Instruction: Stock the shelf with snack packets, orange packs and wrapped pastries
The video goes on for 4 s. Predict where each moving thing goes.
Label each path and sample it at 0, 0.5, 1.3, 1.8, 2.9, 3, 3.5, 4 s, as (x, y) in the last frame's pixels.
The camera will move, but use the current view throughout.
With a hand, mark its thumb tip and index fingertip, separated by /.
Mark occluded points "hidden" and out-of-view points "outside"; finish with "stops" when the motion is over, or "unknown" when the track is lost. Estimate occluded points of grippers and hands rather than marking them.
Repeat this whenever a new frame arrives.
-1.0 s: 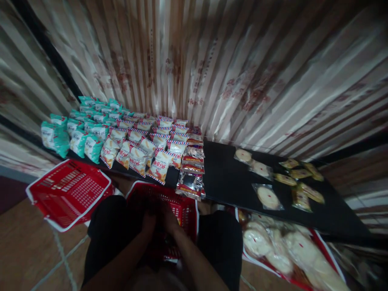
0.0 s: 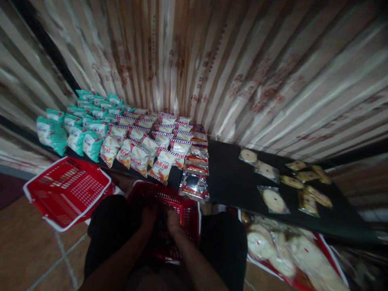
red and clear foil snack packet: hidden (158, 210) (191, 215) (209, 180) (203, 145) (202, 145) (200, 142) (198, 140)
left hand: (156, 204)/(157, 207) (150, 208)/(150, 205) (186, 220)/(182, 216) (201, 186)/(198, 179) (205, 160)/(202, 152) (205, 161)/(202, 151) (201, 161)/(201, 150) (200, 160)/(200, 151)

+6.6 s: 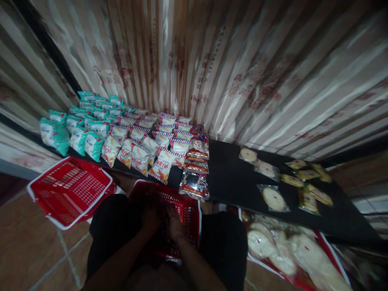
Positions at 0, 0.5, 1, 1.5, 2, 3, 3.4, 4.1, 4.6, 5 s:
red and clear foil snack packet: hidden hidden (163, 215) (170, 216) (198, 194) (201, 144) (200, 143) stops
left hand: (155, 215)/(156, 206) (155, 209)/(158, 208) (156, 201)/(157, 195) (159, 213)/(163, 213) (187, 195)/(186, 188) (202, 168)/(204, 156) (201, 168)/(201, 157) (197, 170)/(201, 159) (195, 171)/(200, 163) (195, 171)/(200, 164)
right hand: (169, 222)/(166, 209) (169, 221)/(165, 208) (167, 214)/(162, 213) (176, 221)/(171, 220) (213, 194)/(212, 182) (211, 141)/(213, 135) (209, 143)/(210, 136) (195, 139)/(195, 135) (193, 142)/(195, 137) (192, 143)/(194, 137)

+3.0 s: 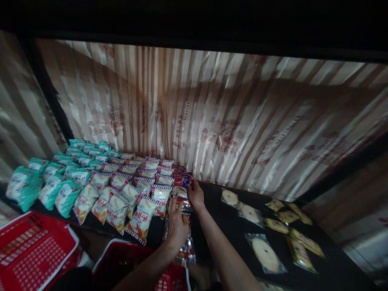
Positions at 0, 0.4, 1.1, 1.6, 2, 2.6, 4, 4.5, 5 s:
left hand: (182, 217)/(183, 202) (181, 218)/(181, 203) (177, 220)/(181, 206) (175, 221)/(180, 210) (175, 221)/(180, 212) (170, 232)/(178, 224) (119, 290)/(127, 284) outside outside/(108, 281)
right hand: (190, 185)/(191, 178) (188, 187)/(189, 180) (175, 183)/(175, 178) (173, 186)/(175, 180) (172, 187)/(175, 181) (181, 192)/(180, 185) outside/(134, 278) outside unknown

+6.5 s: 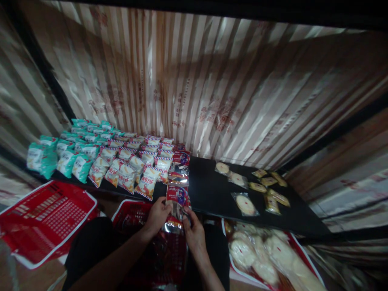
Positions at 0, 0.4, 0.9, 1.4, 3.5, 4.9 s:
red and clear foil snack packet: (176, 207) (176, 201) stops
left hand: (170, 204)/(169, 200) (168, 199)/(167, 193) (168, 195)/(168, 189) (169, 195)/(169, 189) unknown
right hand: (185, 216)/(184, 208) (182, 207)/(181, 201) (181, 202)/(182, 195) (182, 200)/(183, 193) (157, 247)/(151, 240) (148, 235)/(150, 223)

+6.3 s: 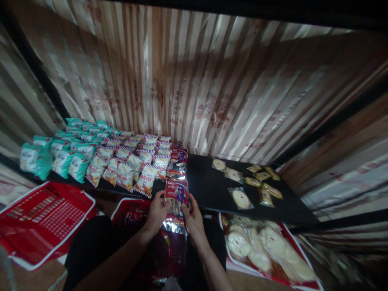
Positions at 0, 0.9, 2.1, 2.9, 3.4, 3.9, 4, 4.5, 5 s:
red and clear foil snack packet: (175, 205) (176, 201) (175, 195) (175, 193) stops
left hand: (170, 201)/(166, 192) (172, 195)/(168, 188) (170, 191)/(170, 190) (171, 187)/(169, 189) (170, 187)/(168, 187) stops
right hand: (183, 204)/(188, 194) (183, 200)/(188, 193) (183, 195)/(189, 190) (183, 192)/(186, 188) (183, 191)/(185, 187) (184, 188)/(184, 185) (184, 188)/(184, 185) (183, 193)/(184, 187) (183, 191)/(183, 185)

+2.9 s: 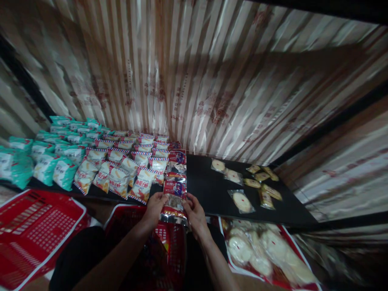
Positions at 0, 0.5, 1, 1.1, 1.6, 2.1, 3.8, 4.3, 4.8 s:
left hand: (170, 194)/(167, 196) (168, 194)/(166, 193) (167, 193)/(166, 190) (167, 193)/(165, 190) (164, 197)/(161, 190) (165, 195)/(165, 190) (147, 231)/(147, 232) (155, 235)/(154, 236) (151, 233)/(151, 237)
right hand: (183, 200)/(185, 194) (183, 198)/(184, 193) (184, 195)/(184, 190) (184, 195)/(184, 190) (182, 199)/(183, 192) (183, 197)/(182, 189) (153, 248)/(148, 238) (148, 249)/(146, 236) unknown

